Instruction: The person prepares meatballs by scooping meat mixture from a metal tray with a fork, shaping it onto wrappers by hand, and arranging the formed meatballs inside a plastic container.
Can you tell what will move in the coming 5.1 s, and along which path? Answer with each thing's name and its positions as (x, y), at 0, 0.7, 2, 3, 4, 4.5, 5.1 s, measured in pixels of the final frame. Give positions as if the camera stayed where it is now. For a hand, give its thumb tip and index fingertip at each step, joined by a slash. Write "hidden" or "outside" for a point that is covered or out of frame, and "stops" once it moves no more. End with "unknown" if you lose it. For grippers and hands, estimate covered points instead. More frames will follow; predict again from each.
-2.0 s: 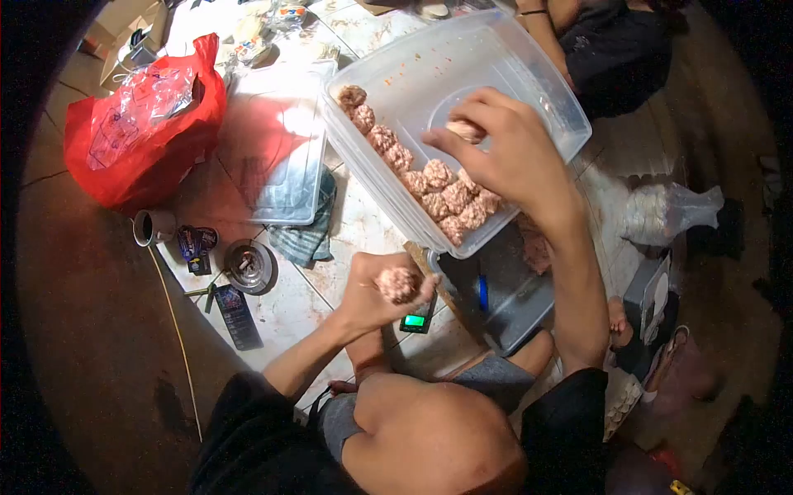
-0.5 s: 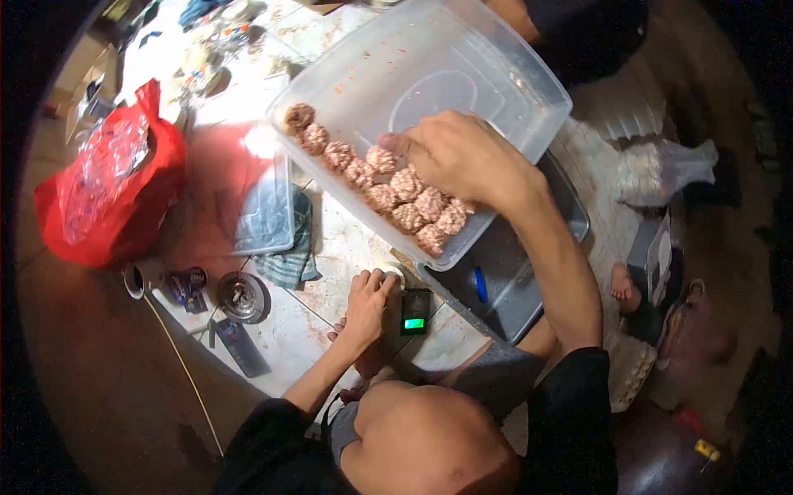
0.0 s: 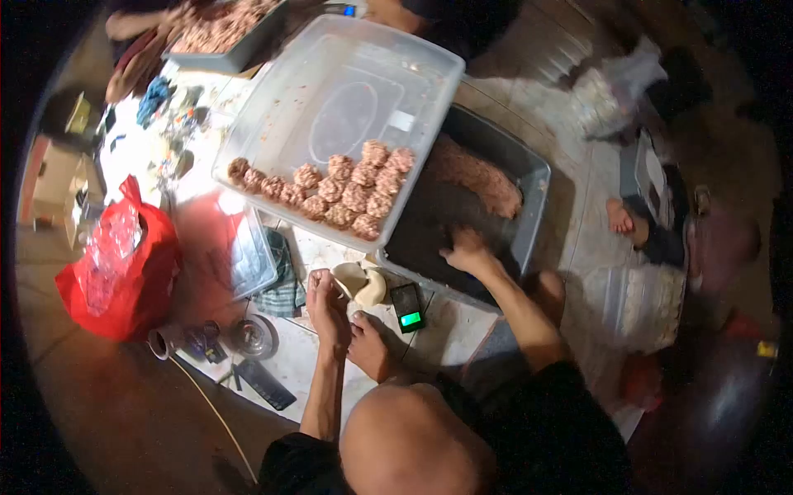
blue-handled metal fork: hidden hidden (461, 271) (459, 274) (499, 224) (492, 274) (483, 290)
meatball in a wrapper: (338, 285) (400, 273) (456, 249) (427, 256) (448, 269) (438, 268) (456, 275)
left hand: (323, 276)/(330, 277) (393, 254)/(405, 251) (444, 226)/(462, 227) (386, 234)/(434, 230) (473, 274)/(460, 262) (466, 278)/(446, 265) (477, 290)/(467, 270)
right hand: (444, 249)/(450, 235) (465, 203)/(466, 206) (483, 280)/(483, 285) (477, 278)/(480, 277) (505, 235)/(500, 229) (513, 284)/(509, 280) (495, 302)/(490, 293)

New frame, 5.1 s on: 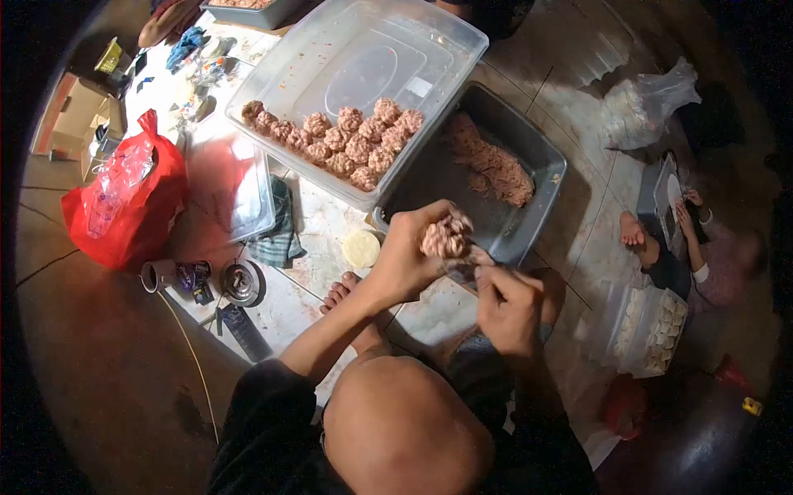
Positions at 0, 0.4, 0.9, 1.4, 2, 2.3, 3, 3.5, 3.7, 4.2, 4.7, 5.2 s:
blue-handled metal fork: (476, 264) (484, 256) (519, 266) (555, 234) (525, 220) (512, 215) (455, 268) (457, 254) (449, 258) (467, 221) (475, 202) (434, 240)
meatball in a wrapper: (446, 238) (440, 228) (422, 222) (428, 209) (437, 223) (409, 227) (422, 240) (425, 236) (426, 239) (416, 264) hidden hidden
left hand: (466, 257)/(459, 234) (471, 261)/(451, 233) (460, 247)/(439, 224) (455, 228)/(438, 217) (469, 246)/(449, 237) (441, 238)/(426, 233) (444, 265)/(433, 247) (447, 249)/(435, 236) (440, 244)/(429, 228) (437, 278)/(420, 277) (392, 282)/(400, 261) (363, 258)/(357, 244)
right hand: (484, 275)/(480, 265) (501, 269)/(500, 259) (524, 274)/(525, 274) (562, 239)/(554, 244) (502, 172)/(505, 174) (517, 222)/(518, 223) (468, 282)/(474, 284) (478, 256)/(480, 264) (463, 269)/(467, 272) (494, 221)/(499, 218) (476, 213)/(474, 202) (438, 242)/(434, 239)

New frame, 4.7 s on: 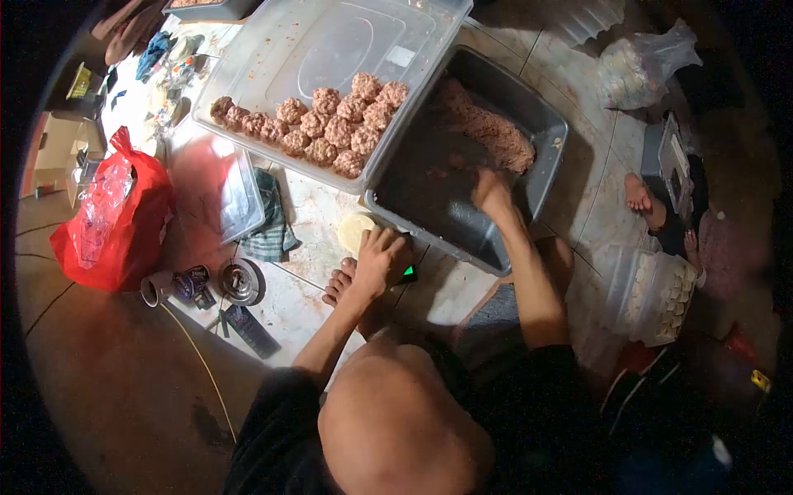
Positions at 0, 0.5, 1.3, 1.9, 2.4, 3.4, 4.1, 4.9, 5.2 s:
blue-handled metal fork: (473, 172) (433, 216) (446, 210) (462, 215) (474, 227) (428, 239) (475, 165) (448, 225) (468, 242)
meatball in a wrapper: hidden hidden hidden hidden (349, 233) (386, 225) (381, 211) (418, 202) (422, 213)
left hand: (393, 264)/(399, 242) (360, 243)/(351, 229) (377, 281)/(370, 262) (369, 257)/(361, 238) (344, 233)/(344, 224) (338, 202)/(394, 196) (355, 195)/(386, 186) (368, 181)/(430, 177) (367, 191)/(429, 188)
right hand: (475, 184)/(472, 172) (437, 218)/(433, 215) (446, 213)/(449, 227) (466, 219)/(462, 227) (479, 230)/(477, 232) (446, 254)/(438, 241) (478, 164)/(481, 176) (452, 233)/(450, 225) (475, 258)/(473, 248)

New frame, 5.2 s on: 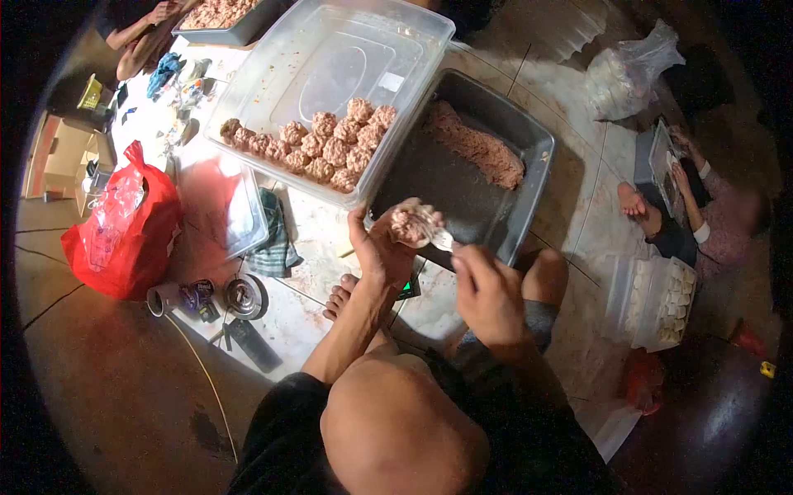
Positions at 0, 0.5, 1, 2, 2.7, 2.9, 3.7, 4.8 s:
blue-handled metal fork: (454, 247) (431, 245) (455, 212) (482, 236) (502, 259) (468, 248) (456, 248) (455, 224)
meatball in a wrapper: (413, 225) (404, 232) (433, 250) (412, 229) (389, 244) (408, 228) (417, 222) (407, 218)
left hand: (361, 205)/(419, 202) (364, 201)/(417, 206) (406, 209)/(443, 212) (458, 242)/(425, 205) (444, 247)/(406, 223) (454, 247)/(427, 219) (418, 235)/(408, 221) (421, 229)/(408, 210)
right hand: (461, 262)/(459, 254) (444, 254)/(443, 247) (447, 230)/(452, 238) (488, 260)/(484, 244) (496, 266)/(491, 261) (471, 269)/(471, 265) (457, 265)/(461, 266) (452, 223)/(453, 207)

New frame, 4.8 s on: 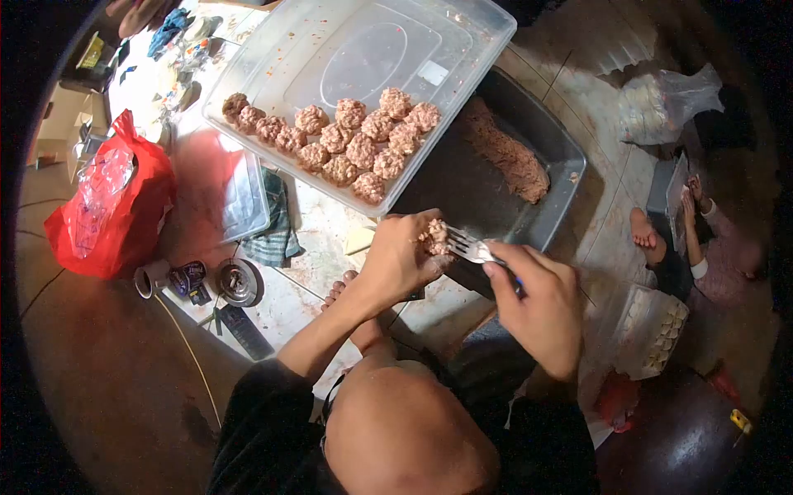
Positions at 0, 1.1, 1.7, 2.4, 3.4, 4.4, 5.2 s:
blue-handled metal fork: (488, 257) (493, 282) (568, 290) (573, 292) (466, 236) stops
meatball in a wrapper: hidden hidden hidden hidden (400, 269) (402, 139) (369, 90)
meatball in a wrapper: (434, 238) (442, 257) (455, 253) (424, 269) (339, 297) (366, 256) (335, 163)
left hand: (448, 253)/(436, 228) (451, 286)/(443, 270) (477, 298)/(450, 288) (471, 292)/(451, 265) (378, 293)/(353, 308) (377, 271)/(350, 267) (301, 186)/(251, 131)
right hand: (490, 264)/(493, 244) (505, 299)/(511, 297) (565, 302)/(571, 296) (569, 300)/(574, 297) (411, 296)/(407, 275) (390, 162)/(366, 120) (325, 128)/(258, 69)

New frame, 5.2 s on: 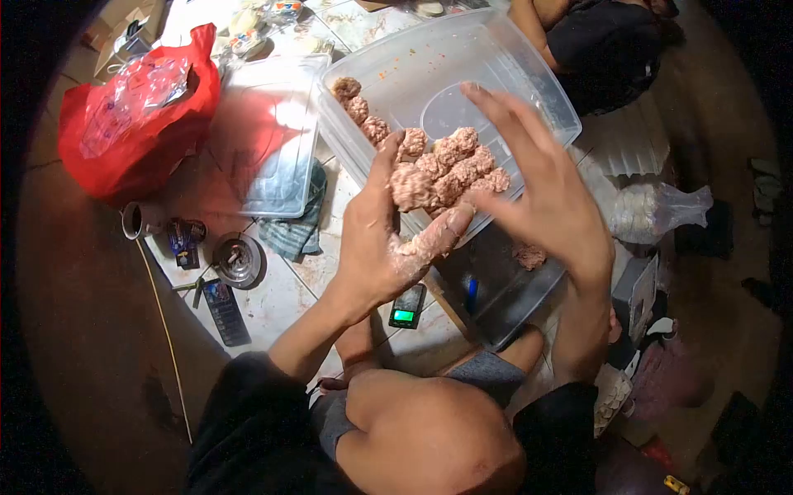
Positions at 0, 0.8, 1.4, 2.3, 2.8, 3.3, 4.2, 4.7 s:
blue-handled metal fork: (472, 285) (472, 285) hidden hidden (519, 293) (547, 339) (538, 314) (506, 329)
meatball in a wrapper: (413, 187) (425, 153) (434, 128) stops
meatball in a wrapper: hidden hidden (409, 310) (456, 282) (495, 254) (502, 289) (501, 328) (505, 298)
left hand: (463, 210)/(404, 132) (377, 282)/(386, 259) (419, 311)/(417, 294) (458, 263)/(468, 267) (477, 222)/(501, 236) (499, 258)/(514, 273) (514, 278)/(511, 274) (505, 304)/(514, 275)
right hand: (482, 171)/(470, 97) (419, 120)/(432, 119) (473, 272)/(479, 271) (502, 212)/(509, 212) (506, 299)/(502, 302) (533, 340)/(530, 343) (518, 321)/(518, 325) (502, 314)/(500, 306)

